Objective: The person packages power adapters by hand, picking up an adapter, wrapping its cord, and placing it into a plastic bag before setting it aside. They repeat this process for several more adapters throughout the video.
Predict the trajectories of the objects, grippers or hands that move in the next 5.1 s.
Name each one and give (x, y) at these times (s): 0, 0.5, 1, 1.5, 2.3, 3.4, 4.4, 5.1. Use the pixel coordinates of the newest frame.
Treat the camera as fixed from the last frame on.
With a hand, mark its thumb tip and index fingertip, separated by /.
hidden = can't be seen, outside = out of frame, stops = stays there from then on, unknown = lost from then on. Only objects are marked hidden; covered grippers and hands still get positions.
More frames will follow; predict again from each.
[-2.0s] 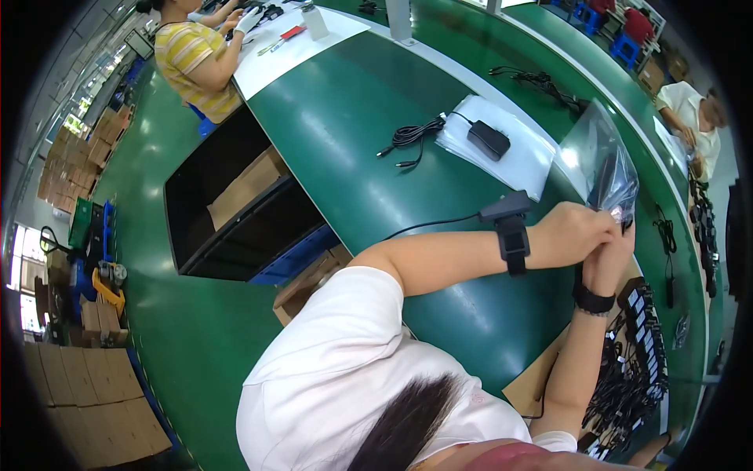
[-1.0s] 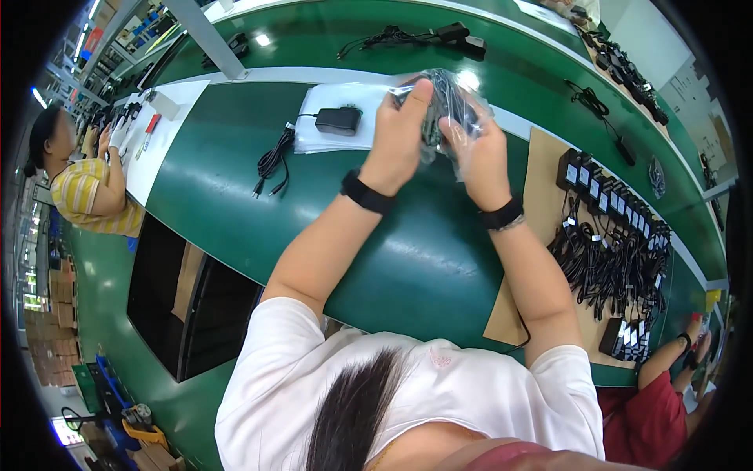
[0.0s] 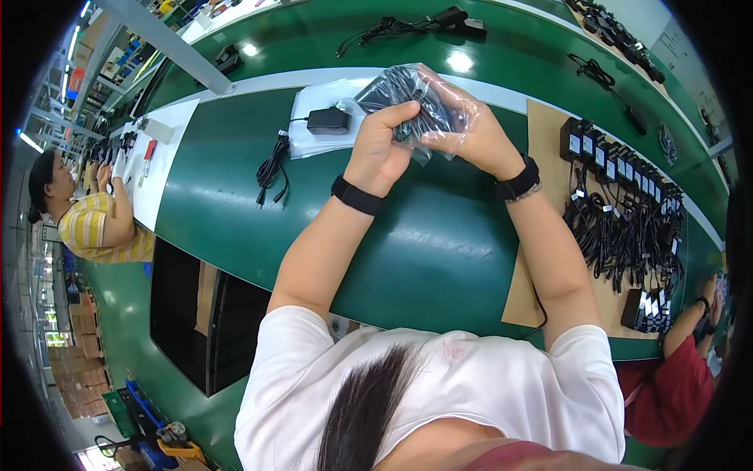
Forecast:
black power adapter with cord: (398, 99) (387, 97) (358, 84) (362, 86) (395, 99) (372, 86) (444, 117) (427, 114)
clear plastic bag: (414, 106) (406, 96) (388, 75) (389, 76) (423, 102) (400, 76) (450, 91) (425, 80)
left hand: (415, 105)/(419, 90) (403, 98)/(404, 79) (385, 88)/(388, 67) (393, 88)/(387, 66) (420, 105)/(422, 83) (382, 80)/(395, 75) (422, 89)/(421, 110) (380, 73)/(397, 107)
right hand: (425, 138)/(421, 73) (457, 91)/(463, 70) (453, 90)/(436, 103) (477, 86)/(446, 74) (446, 115)/(439, 89) (514, 68)/(510, 56) (462, 80)/(444, 94) (486, 75)/(458, 50)

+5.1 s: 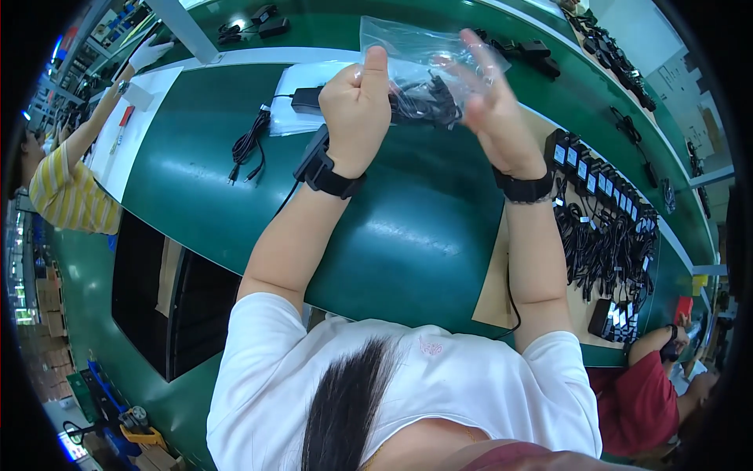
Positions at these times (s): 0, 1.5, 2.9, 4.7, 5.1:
black power adapter with cord: (418, 104) (411, 108) (616, 120) (616, 120) hidden
clear plastic bag: (421, 71) (419, 95) (616, 119) (616, 119) hidden
black power adapter with cord: hidden hidden hidden (591, 118) (552, 13)
black power adapter with cord: hidden hidden hidden (571, 190) (593, 253)
left hand: (381, 55)/(391, 92) (396, 66)/(401, 61) (423, 150)/(418, 151) (597, 142)/(579, 121) (564, 35)/(528, 14)
right hand: (491, 73)/(462, 45) (459, 95)/(441, 85) (511, 64)/(511, 59) (566, 207)/(604, 183) (714, 261)/(732, 231)

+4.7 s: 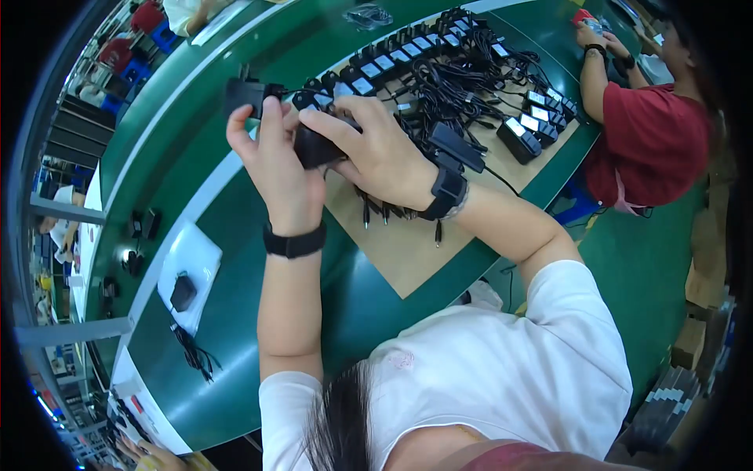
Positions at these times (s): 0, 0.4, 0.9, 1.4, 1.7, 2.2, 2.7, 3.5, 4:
black power adapter with cord: (247, 97) (139, 116) (68, 221) (85, 322) (108, 302) (152, 263) (217, 228) (172, 266) (218, 254)
black power adapter with cord: (320, 142) (417, 137) (506, 142) (516, 146) (509, 145) stops
left hand: (268, 103)/(252, 107) (153, 117)/(142, 132) (85, 195)/(78, 176) (84, 315)/(71, 282) (99, 319)/(93, 255) (143, 254)/(139, 246) (222, 219)/(203, 207) (191, 240)/(151, 255) (242, 242)/(202, 239)
right hand: (338, 154)/(309, 114) outside (500, 154)/(510, 137) (518, 157)/(508, 135) (289, 277)/(231, 183) (213, 209)/(218, 224) (220, 170)/(221, 176) (223, 199)/(238, 225) (228, 218)/(217, 223)

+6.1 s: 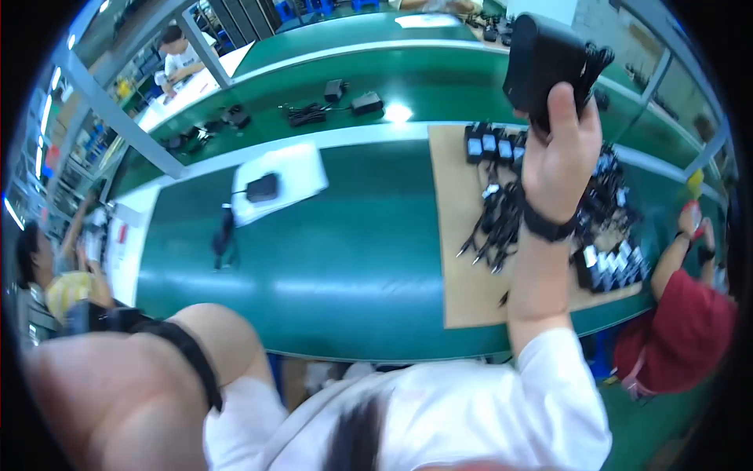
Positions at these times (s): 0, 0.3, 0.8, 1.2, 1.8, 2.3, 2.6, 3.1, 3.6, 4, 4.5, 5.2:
black power adapter with cord: (546, 68) (574, 92) (573, 79) (540, 72) (512, 70) (400, 127) (383, 158) (399, 166) (479, 192) (482, 189) (474, 194) (450, 217)
clear plastic bag: hidden hidden hidden hidden (291, 176) (354, 190) (363, 198) (362, 192) (408, 200) (421, 207) (448, 185) (432, 198)
right hand: (568, 95)/(553, 73) (604, 120)/(586, 89) (593, 98)/(582, 78) (562, 87)/(549, 77) (522, 90)/(523, 74) (426, 119)/(408, 123) (394, 157)/(385, 159) (420, 162)/(403, 162) (496, 194)/(482, 187) (502, 193)/(482, 188) (494, 195)/(478, 192) (451, 235)/(462, 196)

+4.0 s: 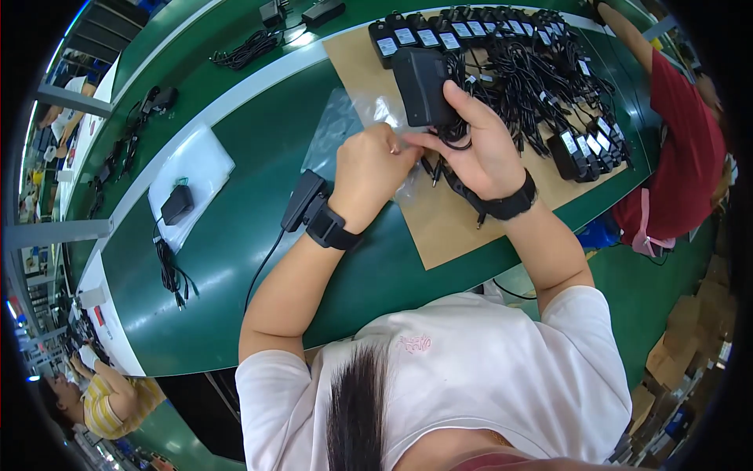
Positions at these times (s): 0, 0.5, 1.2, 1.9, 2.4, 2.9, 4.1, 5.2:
black power adapter with cord: (426, 87) (417, 98) (394, 140) (406, 84) (353, 106) (352, 138) (354, 75) (334, 88)
clear plastic bag: (351, 135) (376, 95) (360, 122) (340, 106) (339, 119) (283, 90) (292, 80) (292, 72)
left hand: (412, 149)/(388, 153) (415, 152)/(390, 143) (349, 92)/(351, 95) (320, 97)/(313, 101) (299, 89)/(307, 93) (329, 94)/(327, 92) (362, 128)/(362, 96) (368, 124)/(368, 107)
right hand: (455, 86)/(424, 85) (446, 92)/(421, 93) (403, 161)/(401, 107) (430, 79)/(392, 77) (372, 114)/(386, 55) (367, 149)/(361, 115) (363, 97)/(369, 47) (355, 112)/(359, 65)

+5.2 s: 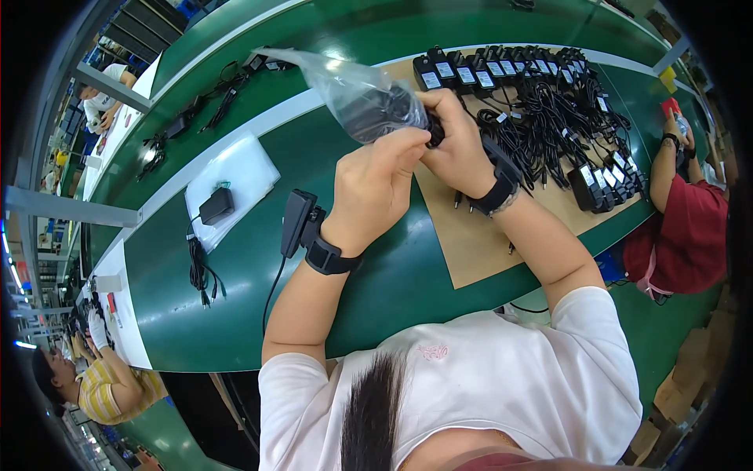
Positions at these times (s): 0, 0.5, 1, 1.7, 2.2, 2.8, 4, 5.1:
black power adapter with cord: (386, 115) (365, 132) (361, 146) (333, 138) (339, 138) (330, 149) (337, 158) (341, 169)
clear plastic bag: (353, 97) (326, 136) (334, 153) (323, 138) (332, 140) (331, 153) (332, 155) (337, 165)
left hand: (418, 150)/(419, 135) (412, 155)/(420, 141) (427, 167)/(438, 161) (327, 136)/(326, 119) (357, 153)/(328, 119) (333, 142)/(339, 131) (325, 146)/(336, 137) (362, 165)/(349, 138)
right hand: (403, 139)/(410, 97) (400, 153)/(377, 107) (379, 144)/(375, 122) (351, 148)/(343, 110) (359, 142)/(354, 102) (352, 160)/(352, 115) (365, 137)/(355, 129) (371, 170)/(345, 130)

